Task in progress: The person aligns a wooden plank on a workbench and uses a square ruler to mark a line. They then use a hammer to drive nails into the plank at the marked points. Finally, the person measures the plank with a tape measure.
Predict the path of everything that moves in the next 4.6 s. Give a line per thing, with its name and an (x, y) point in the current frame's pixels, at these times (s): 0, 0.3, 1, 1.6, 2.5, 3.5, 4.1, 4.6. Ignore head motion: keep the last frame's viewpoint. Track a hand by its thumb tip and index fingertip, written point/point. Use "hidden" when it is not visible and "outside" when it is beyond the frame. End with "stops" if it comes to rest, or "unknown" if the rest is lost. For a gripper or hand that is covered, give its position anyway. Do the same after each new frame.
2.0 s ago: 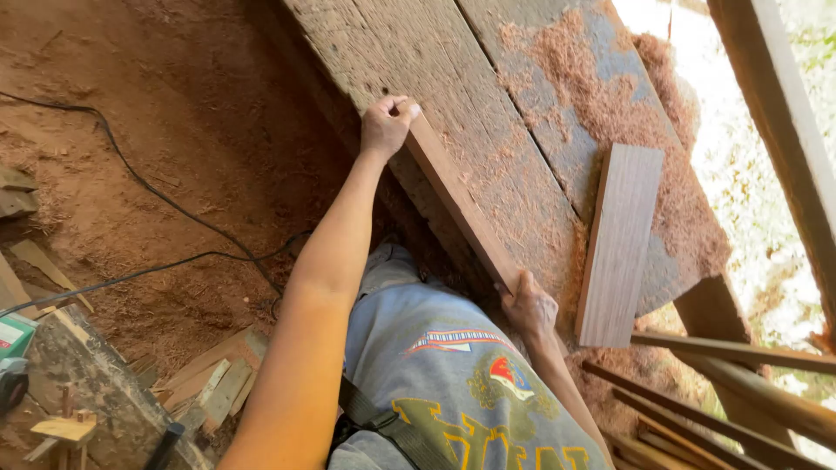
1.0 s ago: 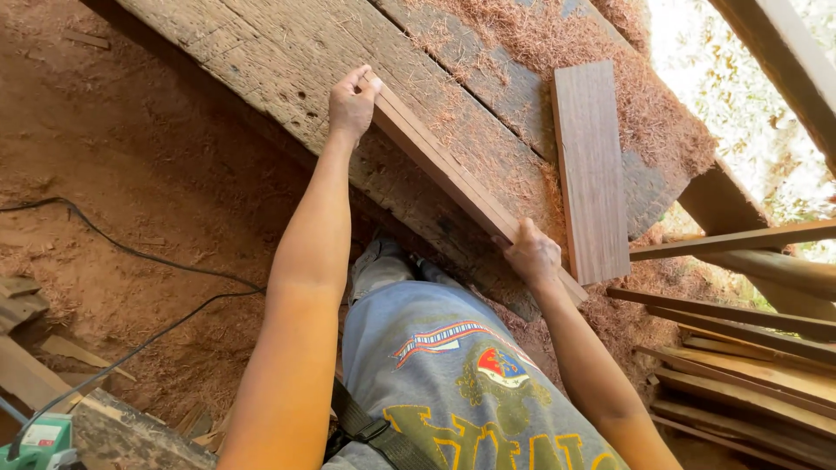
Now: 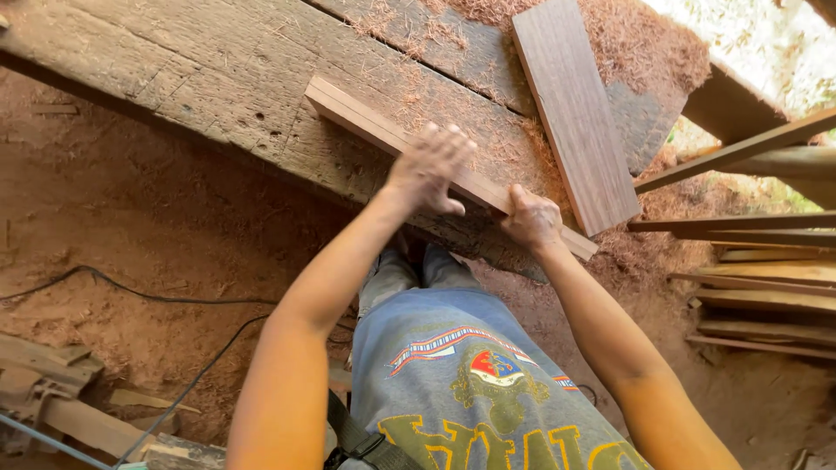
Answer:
pale pinkish wooden planks stacked together: (447, 172) (451, 167) (456, 166) (461, 171) (466, 167) (440, 174) (426, 169) (426, 170)
left hand: (477, 209)/(468, 140) (463, 161)/(460, 161) (469, 159)/(468, 155) (460, 161)/(460, 159) (460, 160)/(460, 155) (452, 191)/(436, 155) (435, 186)/(444, 143) (432, 181)/(426, 144)
right hand: (509, 209)/(514, 201) (506, 209)/(513, 197) (512, 200)/(510, 189) (510, 201)/(506, 189) (513, 196)/(509, 184) (508, 262)/(505, 259) (480, 261)/(477, 255) (483, 253)/(479, 249)

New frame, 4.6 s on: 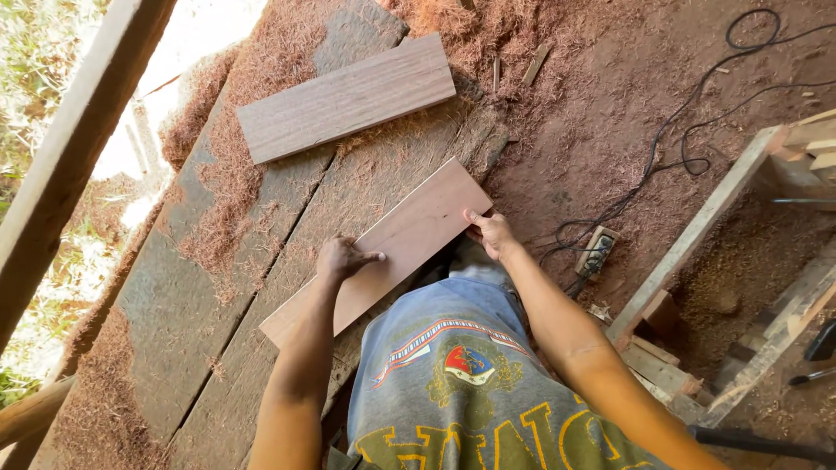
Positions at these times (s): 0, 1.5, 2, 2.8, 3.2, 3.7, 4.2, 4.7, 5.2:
pale pinkish wooden planks stacked together: (380, 255) (364, 264) (396, 226) (408, 224) stops
left hand: (383, 258)/(353, 257) (367, 267)/(344, 268) (457, 219)/(444, 209) (492, 305)/(479, 299) (511, 274)/(502, 286) (554, 231)/(552, 228) (592, 143)/(579, 146) (683, 43)/(666, 45) outside
right hand: (467, 210)/(466, 209) (528, 294)/(531, 303) (568, 382)/(569, 387) (580, 399)/(574, 410) (578, 323)/(578, 329) (586, 295)/(579, 304) (675, 247)/(666, 250) (793, 124)/(787, 124) (797, 95)/(790, 102)

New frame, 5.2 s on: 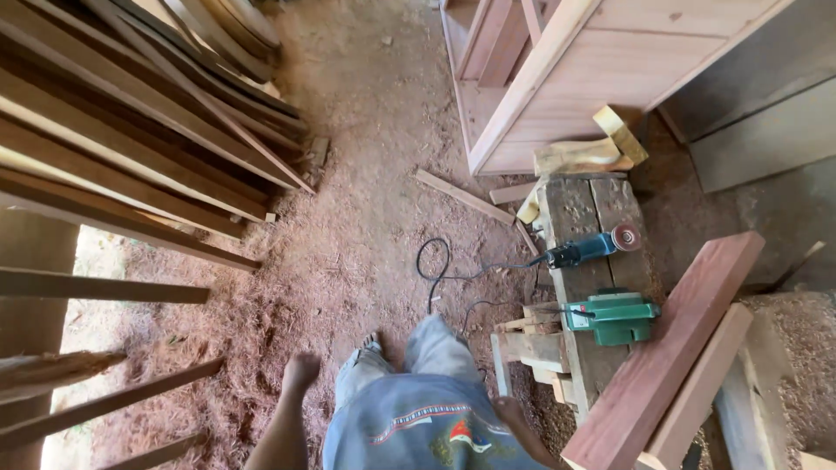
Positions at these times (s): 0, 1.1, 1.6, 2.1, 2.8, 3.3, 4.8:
metal try square: hidden outside outside outside outside (489, 438) outside
left hand: (318, 352)/(316, 363) outside outside outside outside (447, 388)/(434, 398) outside
right hand: (488, 398)/(489, 399) (522, 126)/(521, 129) unknown

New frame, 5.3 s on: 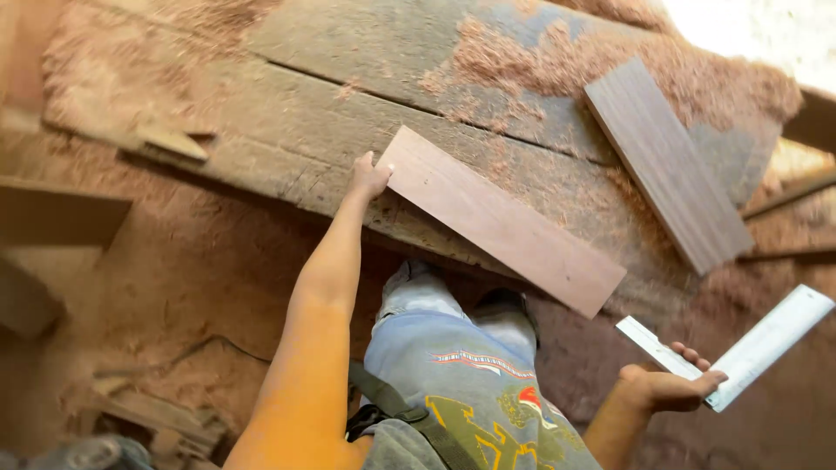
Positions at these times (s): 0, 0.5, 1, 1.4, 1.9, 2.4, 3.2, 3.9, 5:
pale pinkish wooden planks stacked together: (500, 222) (490, 230) (496, 233) (505, 233) (500, 245) (490, 251) (497, 248) (485, 251) (494, 251)
metal try square: (745, 359) outside (621, 435) (579, 456) (423, 454) (475, 351) (516, 254) (514, 255) (484, 253)
left hand: (391, 164)/(371, 151) (397, 193)/(382, 193) (416, 231)/(385, 205) (494, 243)/(494, 206) (512, 237)/(504, 215) (497, 238)/(491, 217) (495, 237)/(483, 218) (479, 242)/(474, 221) (476, 259)/(488, 214)
right hand: (730, 381)/(707, 367) outside/(615, 458) (598, 436)/(594, 426) (540, 463)/(547, 454) (400, 453)/(406, 443) (434, 364)/(438, 363) (507, 285)/(511, 288) (503, 283)/(510, 285) (477, 278)/(482, 282)

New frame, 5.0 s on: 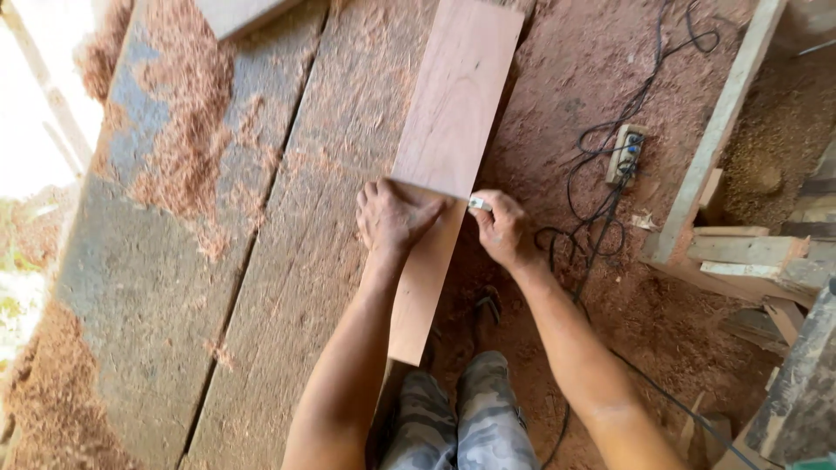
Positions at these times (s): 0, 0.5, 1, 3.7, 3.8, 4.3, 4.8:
pale pinkish wooden planks stacked together: (438, 176) (440, 189) (438, 184) (466, 90) stops
metal try square: (438, 193) (465, 98) outside hidden hidden hidden hidden
left hand: (445, 205)/(384, 185) (446, 206)/(384, 183) (434, 192)/(388, 187) (584, 192)/(551, 170) (601, 201)/(567, 180) (751, 180)/(730, 156) outside
right hand: (472, 205)/(478, 197) (500, 111)/(504, 106) (535, 40)/(540, 28) (810, 333)/(819, 334) (822, 330)/(823, 332) outside outside

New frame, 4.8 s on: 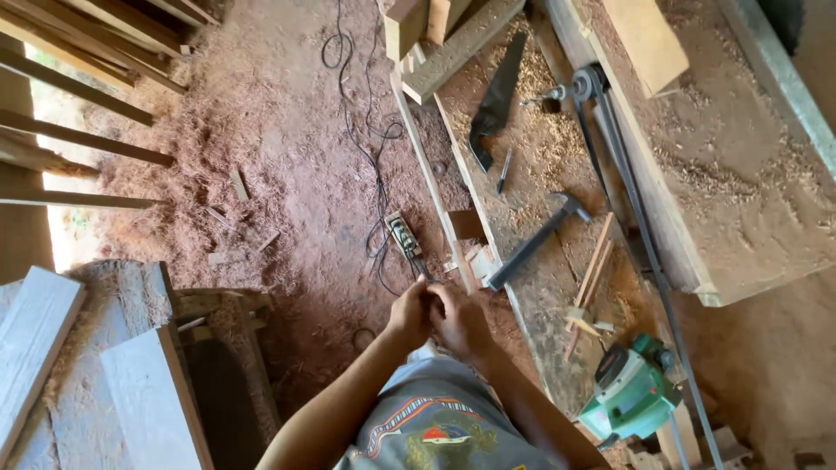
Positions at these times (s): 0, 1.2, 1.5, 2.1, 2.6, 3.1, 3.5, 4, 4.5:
black-handled claw hammer: (533, 242) (545, 255) (518, 311) (536, 311) (540, 309) (541, 308) (548, 291) (532, 292) (534, 288)
small metal nail: (421, 272) (371, 289) (364, 251) (462, 256) (518, 238) stops
left hand: (422, 279)/(438, 293) (365, 273)/(367, 277) (360, 238)/(363, 240) (460, 249)/(463, 248) (510, 241)/(510, 243) (510, 241)/(511, 238) (516, 239)/(513, 243) stops
right hand: (432, 305)/(430, 286) (520, 277)/(518, 283) (483, 337)/(497, 343) (511, 337)/(540, 326) (523, 334)/(547, 321) (526, 318)/(548, 313) (538, 291)/(541, 297) (527, 285)/(531, 296) (530, 280)/(532, 295)

